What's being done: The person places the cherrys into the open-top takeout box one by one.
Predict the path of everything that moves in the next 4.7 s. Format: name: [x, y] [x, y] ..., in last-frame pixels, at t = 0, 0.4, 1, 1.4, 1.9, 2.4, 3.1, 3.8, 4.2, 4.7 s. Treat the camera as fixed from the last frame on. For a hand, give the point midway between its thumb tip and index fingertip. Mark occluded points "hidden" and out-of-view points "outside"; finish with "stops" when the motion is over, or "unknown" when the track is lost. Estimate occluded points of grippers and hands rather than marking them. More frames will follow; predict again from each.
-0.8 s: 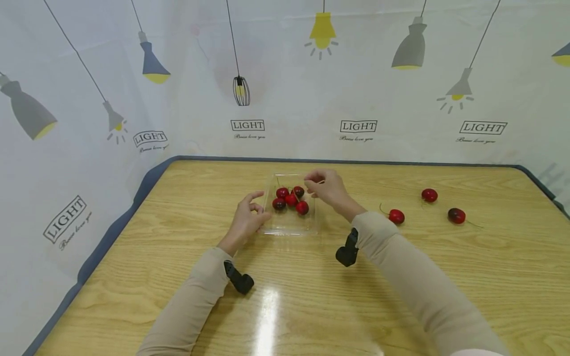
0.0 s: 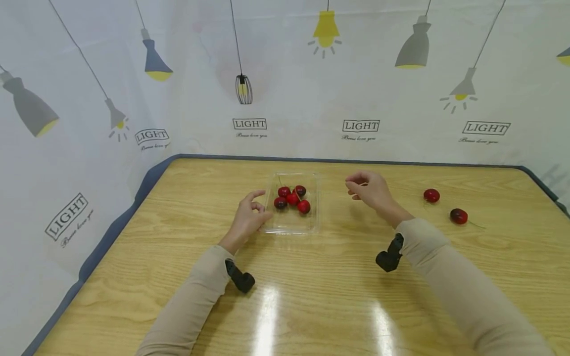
right hand: [344, 182] [365, 184] [386, 185] [402, 187] [394, 194] [384, 197] [378, 202] stops

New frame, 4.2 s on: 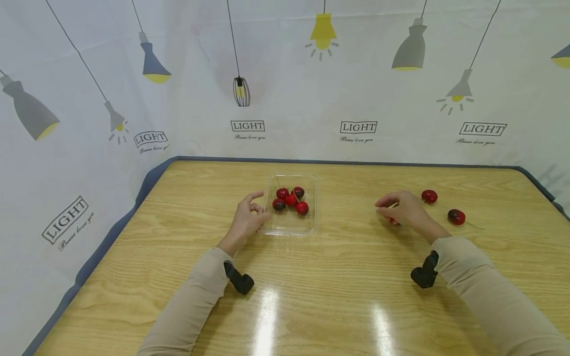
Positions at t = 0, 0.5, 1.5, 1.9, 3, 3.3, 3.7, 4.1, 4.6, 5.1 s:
red cherry with stem: [395, 222] [395, 221] [392, 215] [382, 213] [370, 211] [364, 209] [355, 203] [345, 199] [332, 197] [322, 195]
right hand: [373, 207] [375, 207] [379, 201] [379, 200] [368, 198] [363, 195] [353, 190] [344, 186] [331, 183] [320, 182]

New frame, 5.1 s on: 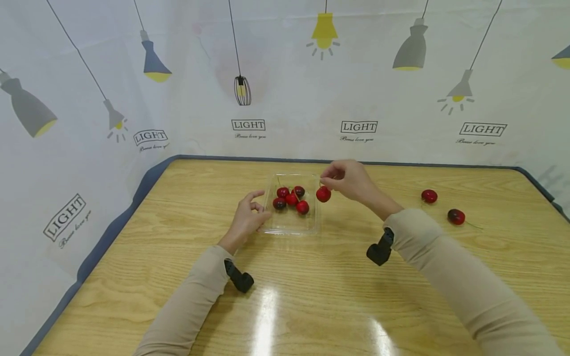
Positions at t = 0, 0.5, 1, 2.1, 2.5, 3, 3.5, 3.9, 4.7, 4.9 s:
red cherry with stem: [323, 194] [309, 198] [298, 201] [284, 211] [281, 211] [279, 213] stops
right hand: [321, 181] [307, 184] [296, 188] [282, 198] [279, 198] [276, 201] [277, 201] [279, 199] [299, 191] [306, 189]

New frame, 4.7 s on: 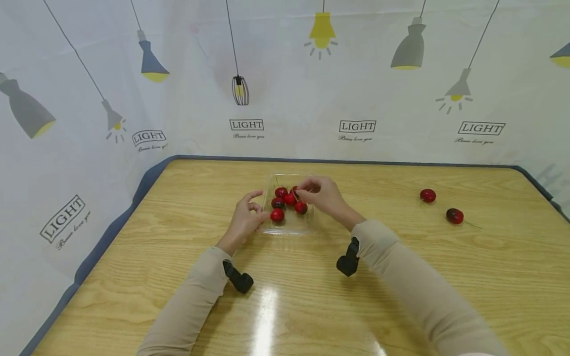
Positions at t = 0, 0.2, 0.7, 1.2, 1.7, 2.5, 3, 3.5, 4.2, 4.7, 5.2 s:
right hand: [298, 191] [305, 189] [326, 191] [348, 197] [369, 199] [412, 197] [437, 191] [456, 197] [463, 211] [463, 214] [462, 219]

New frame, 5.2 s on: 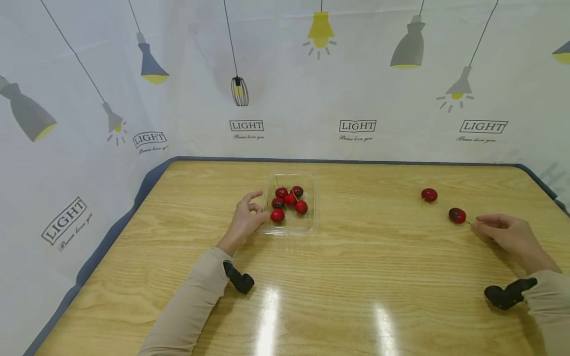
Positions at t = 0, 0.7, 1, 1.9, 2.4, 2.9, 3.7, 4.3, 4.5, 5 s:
red and black cherry with stem: [457, 216] [458, 215] [457, 215] [457, 214] [455, 213] [446, 213] [442, 224] [445, 223] [444, 220] [437, 219]
right hand: [465, 219] [463, 222] [463, 224] [463, 225] [463, 224] [458, 218] [451, 208] [444, 206] [444, 205] [438, 203]

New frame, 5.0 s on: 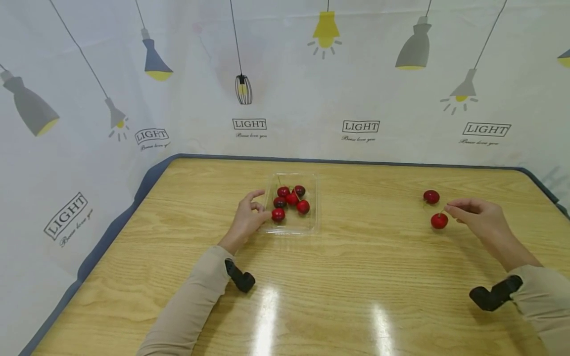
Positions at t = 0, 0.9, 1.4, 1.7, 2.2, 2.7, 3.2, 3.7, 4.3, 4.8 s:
red and black cherry with stem: [439, 221] [411, 209] [392, 203] [384, 201] [368, 198] [350, 197] [332, 197] [319, 196] [309, 192] [301, 193]
right hand: [441, 205] [412, 194] [392, 189] [382, 186] [366, 183] [349, 182] [331, 183] [317, 181] [306, 179] [298, 179]

